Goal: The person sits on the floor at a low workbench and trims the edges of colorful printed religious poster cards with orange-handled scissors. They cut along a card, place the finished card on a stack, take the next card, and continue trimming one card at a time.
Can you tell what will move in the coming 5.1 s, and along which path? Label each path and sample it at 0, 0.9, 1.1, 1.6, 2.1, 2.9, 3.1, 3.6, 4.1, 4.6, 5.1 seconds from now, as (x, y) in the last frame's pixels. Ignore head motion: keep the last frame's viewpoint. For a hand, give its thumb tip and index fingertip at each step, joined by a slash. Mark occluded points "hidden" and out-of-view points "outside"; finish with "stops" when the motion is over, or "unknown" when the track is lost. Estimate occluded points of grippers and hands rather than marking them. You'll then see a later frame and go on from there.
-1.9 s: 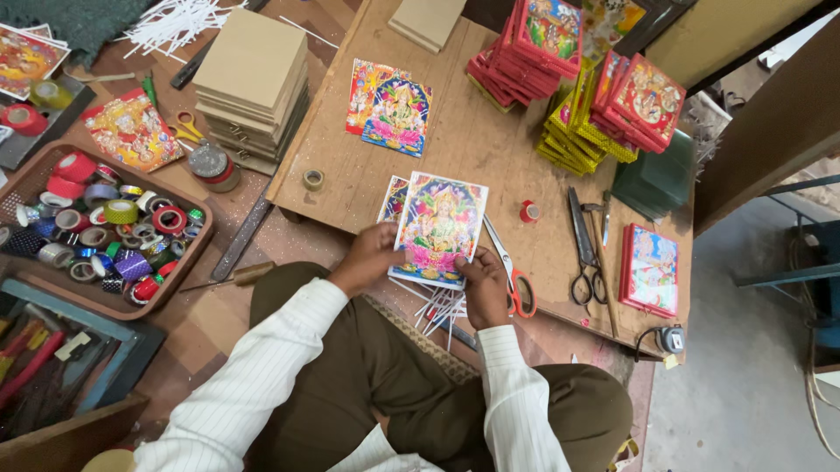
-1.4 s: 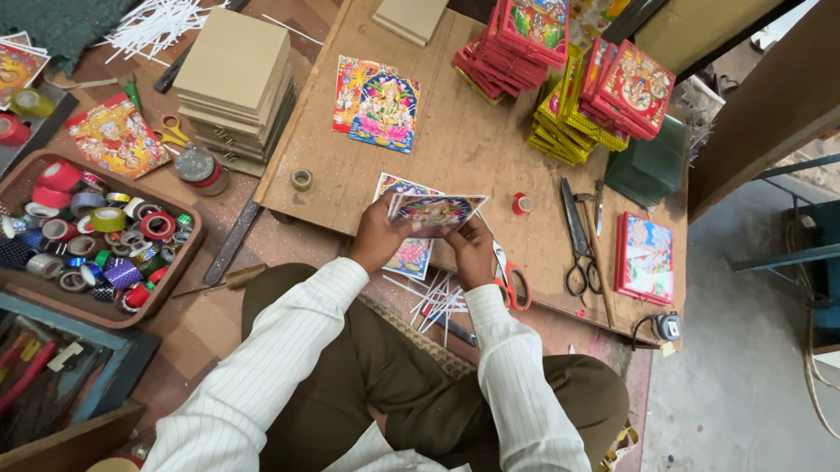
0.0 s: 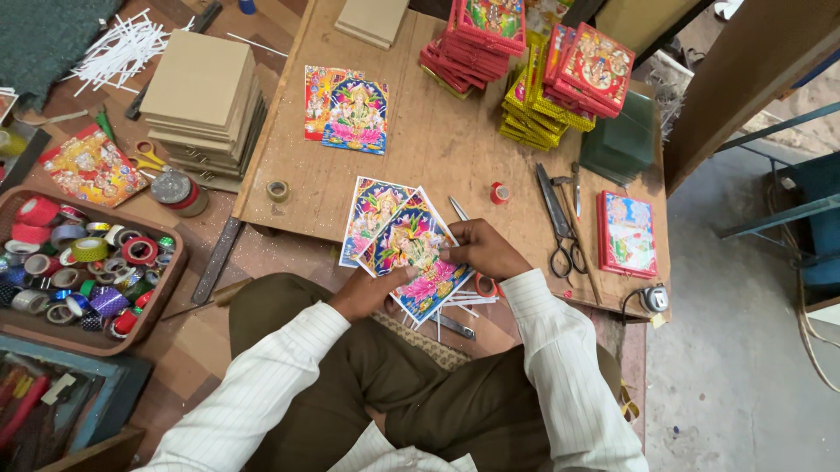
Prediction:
orange-handled scissors: (478, 262) (492, 263) (488, 276) (450, 310) (444, 308) (444, 305) (445, 305) (448, 307) (453, 305) stops
blue goddess poster card: (416, 254) (385, 210) (376, 201) (390, 205) (389, 207) (390, 211) (390, 212) (392, 213) (405, 222) (407, 225) (411, 233)
left hand: (413, 271)/(413, 270) (389, 228)/(399, 222) (383, 217)/(393, 208) (398, 220)/(411, 210) (397, 222)/(411, 213) (398, 226)/(410, 217) (398, 228)/(411, 220) (400, 228)/(414, 221) (410, 237)/(419, 228) (412, 241)/(423, 233) (416, 249)/(430, 246)
right hand: (439, 255)/(434, 250) (493, 262)/(491, 271) (496, 294)/(474, 287) (445, 344)/(430, 313) (437, 340)/(427, 311) (438, 338)/(429, 309) (439, 337)/(429, 310) (437, 335)/(433, 308) (444, 327)/(437, 302) (442, 323)/(438, 300) (448, 316)/(445, 292)

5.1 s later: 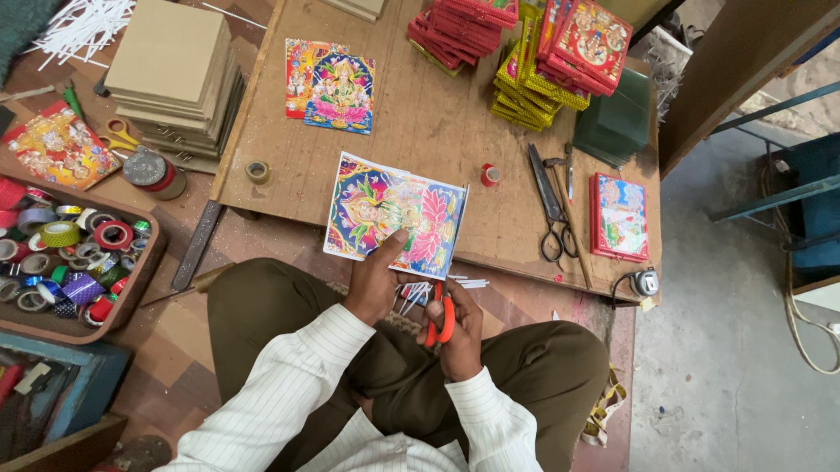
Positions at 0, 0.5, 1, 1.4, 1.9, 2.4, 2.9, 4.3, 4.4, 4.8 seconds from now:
orange-handled scissors: (442, 291) (474, 270) (487, 254) (466, 271) (438, 320) (439, 322) stops
blue goddess poster card: (395, 216) (395, 216) (403, 232) (394, 221) (387, 208) (388, 210) (390, 211) (409, 238) stops
left hand: (400, 233)/(416, 230) (397, 235)/(415, 230) (390, 236)/(398, 222) (386, 227)/(391, 212) (380, 215)/(385, 206) (381, 218)/(385, 207) (384, 220)/(389, 209) (401, 242)/(407, 233) (402, 244)/(408, 234) (403, 246)/(410, 240)
right hand: (433, 302)/(431, 277) (461, 289)/(459, 268) (454, 270)/(472, 246) (437, 296)/(448, 282) (425, 357)/(424, 323) (421, 356)/(424, 324) (418, 351)/(424, 327) (420, 338)/(428, 308) (420, 331)/(428, 304) (426, 327)/(429, 302)

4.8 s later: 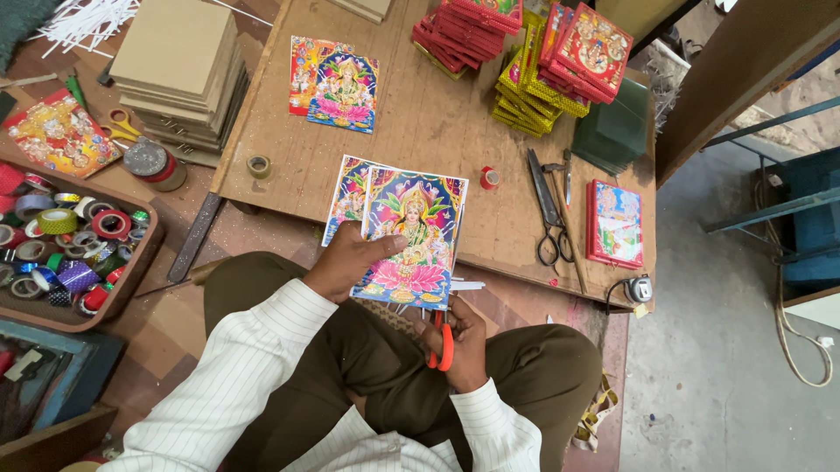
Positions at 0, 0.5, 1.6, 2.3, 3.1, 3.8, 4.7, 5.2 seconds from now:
orange-handled scissors: (441, 321) (440, 321) (447, 321) (515, 248) (499, 252) (430, 313) (430, 304) (432, 304)
blue goddess poster card: (411, 239) (411, 241) (414, 253) (400, 283) (413, 209) (380, 181) (380, 189) (382, 190)
left hand: (402, 242)/(409, 237) (403, 246)/(408, 238) (408, 256)/(413, 249) (396, 282)/(395, 276) (401, 245)/(420, 242) (379, 204)/(389, 192) (381, 210)/(390, 200) (384, 212)/(395, 203)
right hand: (421, 324)/(425, 300) (412, 320)/(423, 299) (425, 308)/(435, 280) (478, 274)/(497, 243) (461, 260)/(483, 243) (406, 347)/(412, 315) (402, 330)/(414, 308) (402, 328)/(414, 307)

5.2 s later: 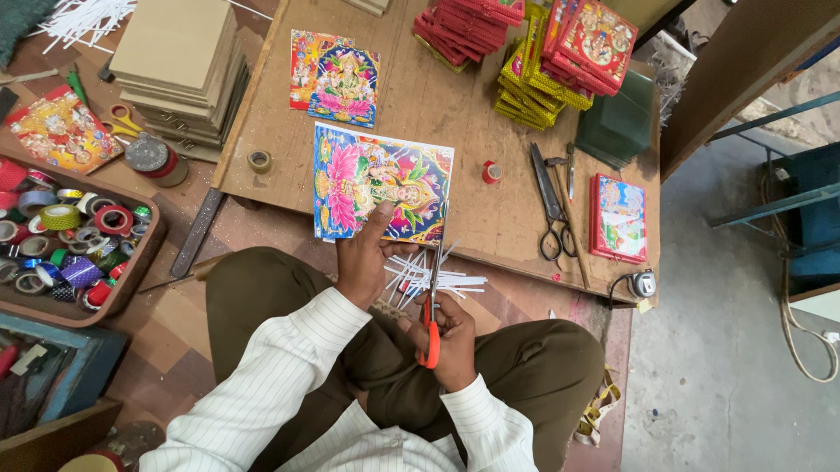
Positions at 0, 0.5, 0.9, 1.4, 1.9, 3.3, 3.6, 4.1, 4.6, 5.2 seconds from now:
orange-handled scissors: (433, 299) (436, 294) (437, 291) (438, 288) (445, 282) (432, 321) stops
blue goddess poster card: (383, 185) (393, 195) (393, 198) (396, 204) (401, 212) (382, 191) (386, 197) (386, 199) stops
left hand: (385, 206)/(396, 198) (390, 217)/(401, 208) (392, 220)/(405, 213) (395, 225)/(406, 216) (399, 231)/(408, 220) (368, 194)/(378, 193) (373, 199)/(382, 198) (373, 201)/(382, 202) (375, 202)/(385, 201) (379, 205)/(388, 204)
right hand: (403, 323)/(416, 302) (407, 314)/(419, 293) (407, 308)/(422, 291) (410, 304)/(423, 288) (415, 291)/(427, 274) (409, 358)/(417, 326) (410, 348)/(419, 318) stops

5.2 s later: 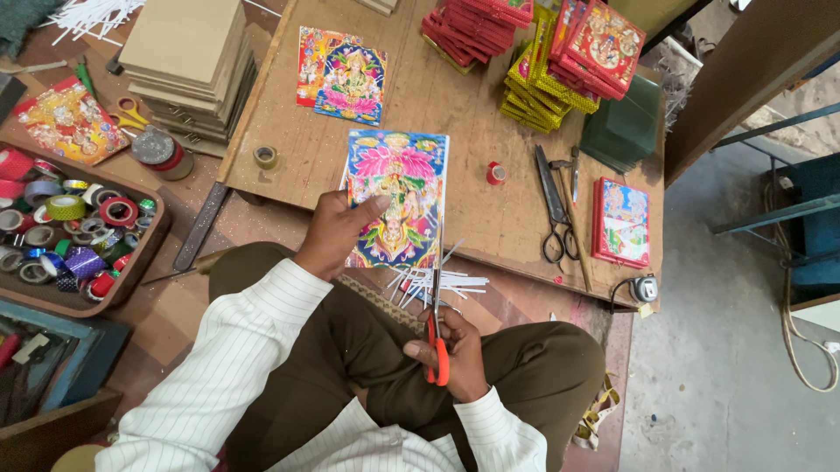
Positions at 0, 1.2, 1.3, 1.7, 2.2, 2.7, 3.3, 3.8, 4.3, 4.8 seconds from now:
orange-handled scissors: (436, 315) (443, 313) (443, 313) (441, 313) (441, 312) (458, 279) (475, 236) (406, 174) stops
blue goddess poster card: (396, 201) (414, 229) (414, 229) (412, 230) (414, 237) (400, 231) (395, 231) (396, 137) (374, 95) (374, 95)
blue goddess poster card: (352, 187) (352, 187) (352, 187) (352, 187) (352, 187) (352, 187) (352, 187) (352, 187) (356, 194) (379, 214)
left hand: (384, 202)/(393, 202) (399, 227)/(407, 223) (399, 227)/(407, 223) (399, 226)/(405, 224) (400, 235)/(407, 233) (391, 228)/(395, 228) (379, 236)/(376, 231) (302, 178)/(285, 168) (351, 216)/(336, 199) (197, 114)/(168, 94)
right hand: (409, 347)/(421, 322) (419, 315)/(425, 289) (418, 313)/(425, 288) (414, 314)/(424, 292) (417, 304)/(426, 281) (430, 296)/(441, 282) (477, 249)/(481, 224) (430, 142)/(432, 141) (403, 216)/(416, 208) (413, 233)/(416, 224)

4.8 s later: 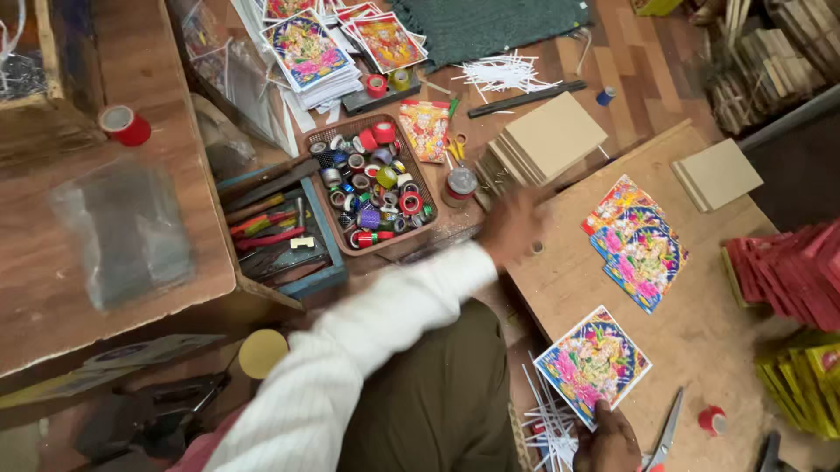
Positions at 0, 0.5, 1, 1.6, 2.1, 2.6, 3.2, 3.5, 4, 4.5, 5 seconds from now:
blue goddess poster card: (592, 367) (595, 358) (596, 361) (595, 364) (594, 367) (593, 355) (631, 358) (603, 395) (612, 360) (622, 372) (697, 394)
bunch of white-bordered goddess cards: (307, 50) (313, 32) (315, 30) (320, 35) (320, 34) (437, 172) (612, 380) (651, 367) (656, 386) (641, 378) (693, 387)
left hand: (553, 208)/(546, 182) (320, 74)/(307, 35) (312, 59)/(310, 56) (328, 79)/(325, 69) (331, 63)/(329, 59) unknown
right hand: (599, 404)/(605, 397) (591, 365)/(589, 363) (597, 375)/(596, 373) (609, 381)/(607, 378) (606, 384)/(605, 381) (603, 406)/(601, 401) (640, 427)/(615, 409) (631, 421)/(614, 411) (628, 424)/(608, 410) (622, 410)/(610, 398) (643, 408)/(659, 392)

